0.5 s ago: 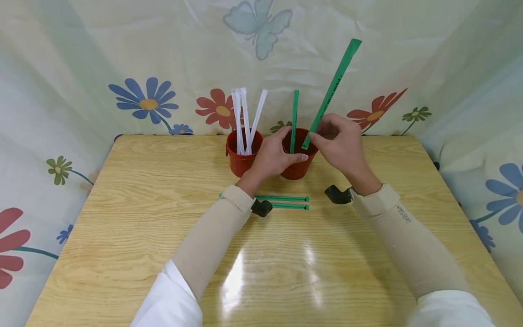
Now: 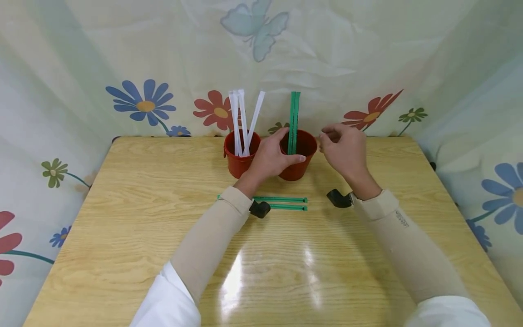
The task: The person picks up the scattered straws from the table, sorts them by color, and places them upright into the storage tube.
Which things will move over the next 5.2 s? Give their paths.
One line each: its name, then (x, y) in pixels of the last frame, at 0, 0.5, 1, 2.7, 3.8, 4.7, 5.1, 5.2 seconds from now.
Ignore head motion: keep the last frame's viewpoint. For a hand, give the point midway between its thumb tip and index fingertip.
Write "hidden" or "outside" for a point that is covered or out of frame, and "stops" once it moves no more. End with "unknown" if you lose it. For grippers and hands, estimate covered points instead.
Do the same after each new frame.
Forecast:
green wrapped straw: (272, 207) (272, 207) (272, 207) (328, 104) (292, 124) stops
green wrapped straw: (263, 198) (263, 198) (263, 198) (263, 198) (263, 198) (271, 219) (315, 208) (320, 200)
right hand: (330, 133) (304, 196) (296, 211) (322, 141) (312, 180) (327, 218) (355, 209) (355, 205)

